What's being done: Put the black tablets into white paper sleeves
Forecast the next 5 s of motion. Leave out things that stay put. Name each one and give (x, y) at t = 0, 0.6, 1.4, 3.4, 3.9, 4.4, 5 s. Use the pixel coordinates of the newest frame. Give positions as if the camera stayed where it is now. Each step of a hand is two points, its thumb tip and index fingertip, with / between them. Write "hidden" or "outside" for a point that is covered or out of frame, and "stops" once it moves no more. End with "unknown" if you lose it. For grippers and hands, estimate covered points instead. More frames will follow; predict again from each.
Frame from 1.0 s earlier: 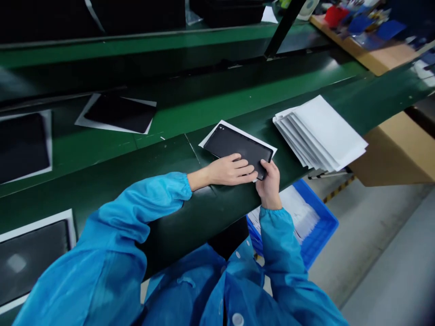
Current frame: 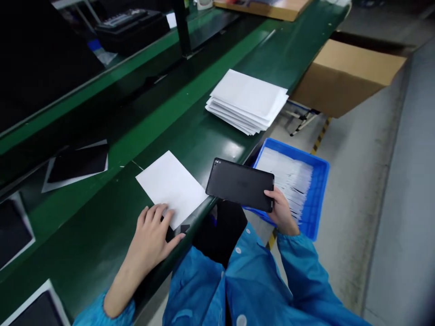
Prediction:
white paper sleeve: (171, 187) (163, 205) (155, 204) hidden (259, 93) stops
black tablet: (78, 163) (78, 163) (78, 163) (110, 143) (116, 140) (119, 139) (193, 142)
white paper sleeve: (75, 168) (75, 168) (75, 168) (75, 168) (75, 168) (75, 168) (119, 133)
left hand: (181, 229)/(175, 215) (194, 217)/(196, 221) (185, 206)/(184, 206) (119, 162)/(117, 151) (118, 153)/(124, 147) (123, 147)/(133, 146) (148, 146)/(143, 138)
right hand: (262, 191)/(261, 184) (259, 191)/(257, 184) (252, 197)/(252, 185) unknown

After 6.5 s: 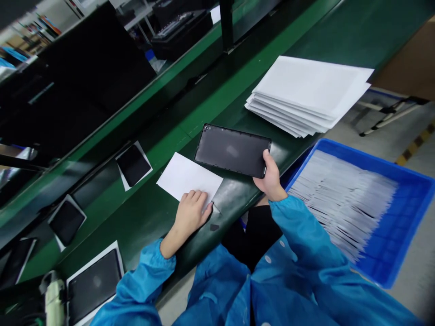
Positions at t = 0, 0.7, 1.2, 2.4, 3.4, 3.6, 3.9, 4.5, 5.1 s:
black tablet: (233, 150) (240, 161) (255, 199) hidden hidden hidden hidden hidden hidden
white paper sleeve: (190, 180) (183, 181) (182, 190) (231, 200) (317, 79) (314, 78) (308, 85) stops
black tablet: (133, 165) (133, 165) (133, 165) (133, 165) (161, 172) (177, 185) (188, 194) (273, 185) (272, 188)
white paper sleeve: (134, 167) (134, 167) (134, 167) (134, 167) (165, 168) (183, 180) (195, 189) (187, 165) (191, 184)
left hand: (209, 202)/(205, 201) (207, 188)/(207, 194) (209, 187)/(206, 196) (158, 173)/(164, 168) (188, 178)/(192, 177) (210, 195)/(214, 195) (219, 213)/(224, 214) (193, 188)/(195, 188) (207, 199)/(210, 198)
right hand: (265, 149)/(251, 147) (261, 167)/(259, 158) (267, 218)/(270, 205) (257, 211)/(261, 202) (352, 89)/(363, 80) (362, 93)/(378, 80) (259, 192)/(264, 198) (300, 200)/(298, 188) (298, 202)/(293, 190)

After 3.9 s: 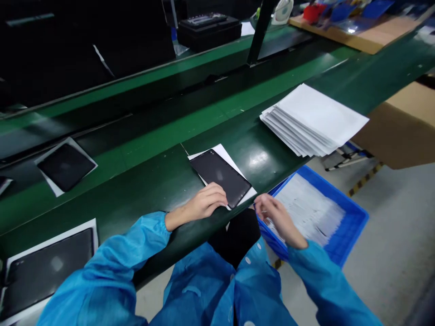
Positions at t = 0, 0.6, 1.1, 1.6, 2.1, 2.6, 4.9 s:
black tablet: (220, 177) (289, 187) (291, 189) (269, 192) (265, 194) (259, 203) hidden
white paper sleeve: (222, 175) (206, 153) (204, 172) (195, 176) (193, 179) (189, 180) (264, 151)
black tablet: (49, 269) (49, 269) (49, 269) (49, 269) (49, 269) (49, 269) (162, 202)
white paper sleeve: (50, 269) (50, 269) (50, 269) (50, 269) (50, 269) (50, 269) (164, 200)
left hand: (225, 205)/(228, 208) (198, 178)/(198, 179) (210, 192)/(210, 192) (213, 185)/(207, 189) (212, 191)/(209, 193) (208, 188)/(206, 191) (195, 208)/(193, 206)
right hand: (264, 193)/(264, 201) (296, 207)/(292, 197) (295, 207)/(289, 198) (280, 207)/(275, 196) (274, 212)/(273, 201) (266, 225)/(267, 213) unknown

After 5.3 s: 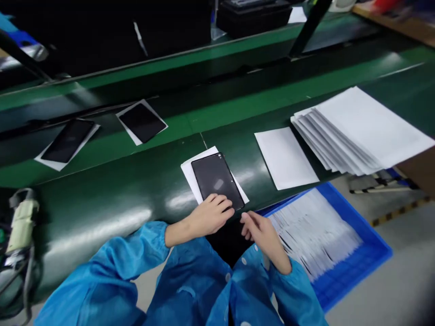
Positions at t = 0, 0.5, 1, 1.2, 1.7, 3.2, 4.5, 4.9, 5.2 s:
black tablet: (217, 183) (247, 187) (276, 190) (279, 187) (294, 187) (263, 197) hidden hidden hidden
white paper sleeve: (213, 180) (219, 182) (228, 185) (229, 184) (208, 152) (194, 169) (246, 197) (247, 187) (280, 157)
black tablet: (142, 122) (142, 122) (142, 122) (142, 122) (142, 122) (142, 122) (142, 122) (173, 113) (168, 115)
white paper sleeve: (141, 122) (141, 122) (141, 122) (141, 122) (141, 122) (141, 122) (141, 122) (179, 111) (178, 112)
left hand: (226, 216)/(231, 213) (226, 222)/(229, 212) (231, 227)/(227, 216) (238, 225)/(236, 216) (216, 172)/(213, 178) (217, 180)/(215, 183) (177, 145)/(182, 136) (185, 129)/(187, 128) (188, 125)/(190, 126)
right hand: (243, 212)/(242, 225) (264, 204)/(261, 218) (292, 204)/(296, 200) (290, 205)/(296, 197) (306, 209)/(309, 202) (275, 223)/(285, 213) (264, 215)/(264, 217) (269, 201)/(274, 197) (284, 182)/(292, 174)

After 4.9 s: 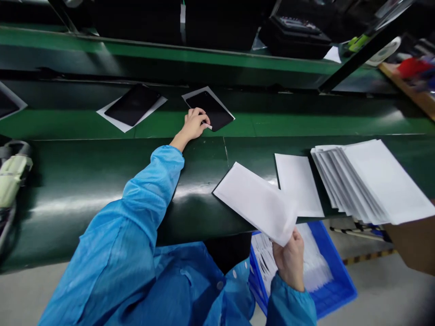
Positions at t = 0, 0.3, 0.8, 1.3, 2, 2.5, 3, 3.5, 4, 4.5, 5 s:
white paper sleeve: (255, 203) (296, 184) (305, 184) stops
black tablet: (210, 110) (206, 110) (250, 167) (254, 186) (300, 213) (288, 209) (278, 205) (280, 211) (285, 215) (281, 221) (272, 225)
white paper sleeve: (207, 107) (204, 107) (247, 160) (257, 164) (259, 171) (247, 174) (236, 175) (232, 177) (228, 178) (221, 180) (217, 188)
left hand: (207, 126)/(209, 126) (213, 124)/(214, 125) (250, 185)/(249, 189) (245, 209)/(245, 216) (213, 189)/(228, 187) (225, 203)/(219, 202) (224, 197)/(221, 202) (221, 208)/(218, 206) (219, 201)/(218, 205) (225, 195)/(224, 192) (239, 203)/(230, 199)
right hand: (275, 224)/(280, 221) (295, 209)/(304, 204) (305, 218)/(309, 226) (264, 211)/(267, 212) (294, 241)/(312, 243) (285, 233)/(296, 226) (278, 230)/(286, 221) (279, 235)/(287, 227) (283, 240)/(288, 234) (281, 244)/(285, 238) (265, 246)/(267, 237)

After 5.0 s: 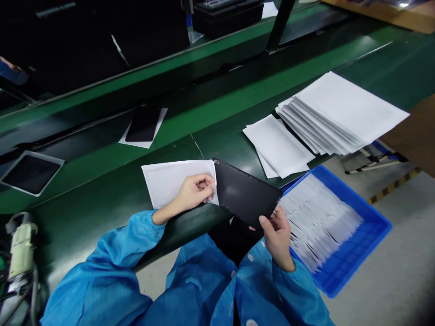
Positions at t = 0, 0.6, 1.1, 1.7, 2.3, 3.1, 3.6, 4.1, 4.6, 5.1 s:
black tablet: (246, 194) (245, 194) (233, 217) hidden hidden hidden hidden hidden hidden hidden
white paper sleeve: (179, 183) (185, 170) (205, 195) (227, 196) (242, 192) (292, 144) (283, 146) stops
black tablet: (143, 123) (143, 123) (143, 123) (143, 123) (158, 119) (179, 138) (225, 163) (234, 164) (260, 181) (261, 178)
white paper sleeve: (143, 127) (143, 127) (143, 127) (143, 127) (162, 122) (190, 138) (230, 164) (237, 167) (205, 163) (205, 163)
left hand: (219, 188)/(212, 187) (211, 176)/(207, 177) (225, 214)/(225, 215) (186, 162)/(194, 158) (157, 138)/(158, 136) (202, 156)/(205, 158) (226, 198)/(237, 194) (230, 198)/(231, 187) (229, 195)/(222, 193) (226, 187)/(219, 197)
right hand: (259, 216)/(263, 207) (257, 215)/(258, 206) (232, 218)/(227, 217) (248, 204)/(248, 192) (273, 189)/(270, 197) (324, 152)/(318, 153) (249, 192)/(254, 189) (263, 187)/(266, 190) (306, 186)/(298, 184) (307, 195)/(285, 191)

